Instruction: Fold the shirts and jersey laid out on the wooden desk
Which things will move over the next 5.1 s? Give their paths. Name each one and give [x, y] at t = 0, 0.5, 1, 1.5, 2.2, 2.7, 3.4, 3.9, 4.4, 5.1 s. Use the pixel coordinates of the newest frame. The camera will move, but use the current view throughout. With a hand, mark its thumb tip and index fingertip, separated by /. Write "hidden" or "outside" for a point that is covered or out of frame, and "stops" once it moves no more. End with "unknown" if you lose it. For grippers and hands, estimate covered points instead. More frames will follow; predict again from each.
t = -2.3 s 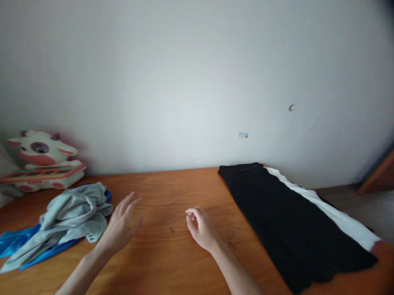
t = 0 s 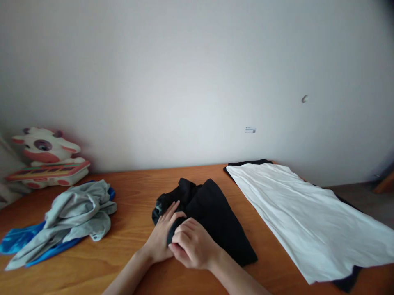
plain black shirt: [209, 217] [172, 205] [59, 182] [24, 258] stops
white shirt: [302, 217] [302, 217] [302, 217] [302, 217] [309, 217] [300, 212] [207, 217] [160, 204] [64, 163] [80, 203]
left hand: [179, 239]/[185, 214] [150, 197]/[148, 191] [70, 200]/[47, 190] [123, 217]/[118, 196] [181, 224]/[183, 212] [181, 224]/[183, 212] [182, 237]/[189, 224] [140, 191]/[143, 194] [69, 178]/[66, 176] [171, 220]/[171, 204]
right hand: [170, 247]/[169, 251] [218, 199]/[220, 197] [207, 207]/[209, 206] [206, 208]/[207, 208] [268, 199]/[274, 201] [260, 188]/[259, 192] [193, 219]/[193, 226] [220, 197]/[223, 196] [213, 205]/[214, 204] [210, 208]/[211, 208]

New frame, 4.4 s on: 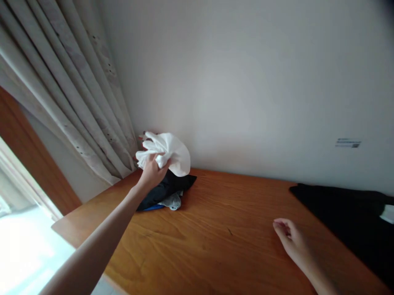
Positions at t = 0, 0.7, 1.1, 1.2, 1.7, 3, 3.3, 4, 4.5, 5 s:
white shirt: [166, 152] [173, 195] stops
black jersey with white trim: [357, 221] [357, 221] [357, 221] outside outside [252, 231] [194, 165] [163, 179] stops
left hand: [170, 162]/[167, 161] [226, 218]/[226, 204] [234, 224]/[236, 215] [234, 224]/[236, 215] [234, 224]/[236, 215] [220, 204]/[216, 201] [175, 160]/[168, 159] [203, 196]/[205, 184] [230, 219]/[232, 211] [230, 219]/[231, 211]
right hand: [275, 223]/[275, 222] [271, 224]/[271, 225] [334, 230]/[334, 226] [369, 245]/[378, 244] outside/[390, 258] [283, 225]/[281, 219] [269, 229]/[268, 224] [262, 231]/[260, 228] [294, 221]/[291, 218] [393, 260]/outside

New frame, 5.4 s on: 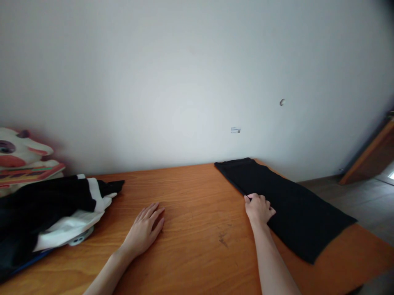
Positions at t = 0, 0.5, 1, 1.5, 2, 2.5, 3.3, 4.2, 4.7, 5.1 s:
black shirt with pink and white print: [285, 205] [259, 214] [205, 230] [196, 238] [186, 227] [175, 235] [167, 233] [170, 234] [44, 195] [23, 229]
left hand: [161, 220]/[163, 210] [162, 220]/[162, 205] [158, 225]/[166, 215] [150, 211]/[152, 209] [166, 224]/[165, 226] [146, 205]/[148, 210] [103, 204]/[110, 201] unknown
right hand: [248, 196]/[249, 198] [221, 189]/[220, 191] [172, 228]/[171, 225] [217, 196]/[218, 193] [153, 257]/[147, 266] [188, 209]/[187, 205] [230, 184]/[228, 193] [195, 207]/[198, 206] [196, 205]/[197, 208] [194, 205]/[196, 209]

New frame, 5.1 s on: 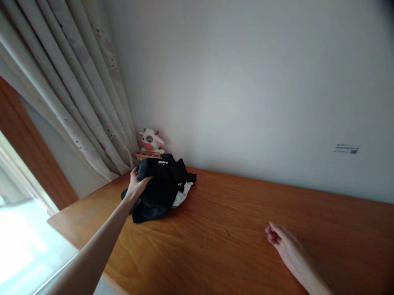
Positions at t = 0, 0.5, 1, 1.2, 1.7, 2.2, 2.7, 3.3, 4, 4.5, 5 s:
black shirt with pink and white print: [159, 184] [157, 186] [157, 186] [157, 186] [157, 186] [157, 186] [157, 186] [157, 186] [157, 186] [157, 187] [196, 131]
left hand: [150, 175]/[141, 167] [221, 213]/[225, 201] [222, 220]/[222, 211] [222, 221]/[223, 211] [222, 221]/[223, 212] [219, 215]/[220, 209] [218, 218]/[216, 206] [220, 214]/[215, 207] [205, 203]/[209, 197] [162, 165]/[165, 158] [195, 118]/[196, 114]
right hand: [271, 223]/[271, 229] [273, 222]/[273, 228] [259, 233]/[261, 223] [261, 228]/[262, 224] [260, 220]/[267, 209] [255, 221]/[260, 219] [252, 223]/[262, 217] [252, 228]/[258, 217] [257, 226]/[256, 223] [257, 225]/[254, 224] [256, 222]/[268, 206]

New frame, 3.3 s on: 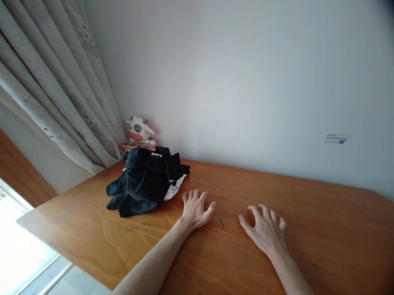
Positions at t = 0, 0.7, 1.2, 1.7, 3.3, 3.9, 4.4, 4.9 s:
black shirt with pink and white print: [147, 179] [147, 179] [146, 180] [189, 115] [237, 218] [225, 234] [234, 229] [226, 235]
left hand: [213, 205]/[208, 198] [198, 195]/[203, 189] [152, 156]/[154, 149] [188, 99]/[189, 96] [218, 211]/[213, 204] [223, 216]/[218, 198] [227, 217]/[221, 198] [221, 206]/[220, 201]
right hand: [244, 217]/[251, 206] [250, 215]/[248, 212] [250, 214]/[247, 213] [249, 212]/[261, 196] [281, 202]/[282, 200] [253, 213]/[254, 208] [285, 200]/[264, 199] [251, 205]/[241, 203]

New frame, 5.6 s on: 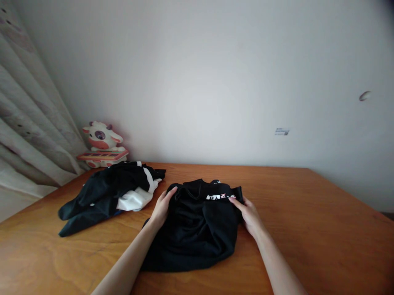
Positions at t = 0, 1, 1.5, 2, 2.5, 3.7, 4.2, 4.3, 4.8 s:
black shirt with pink and white print: [197, 225] [192, 213] [190, 215] [204, 209] [203, 227] [198, 234] [198, 234] stops
left hand: [175, 188]/[177, 189] [186, 204]/[172, 186] [178, 194]/[176, 187] [177, 193]/[172, 189] [179, 198]/[186, 198] [169, 187]/[174, 187] [165, 186]/[170, 185] [163, 186]/[168, 185] [166, 199]/[171, 187]
right hand: [231, 197]/[230, 194] [225, 207]/[233, 191] [228, 206]/[227, 195] [236, 196]/[245, 191] [248, 194]/[238, 201] [233, 200]/[236, 211] [239, 201]/[245, 205] [241, 199]/[247, 204] [243, 200]/[243, 193]

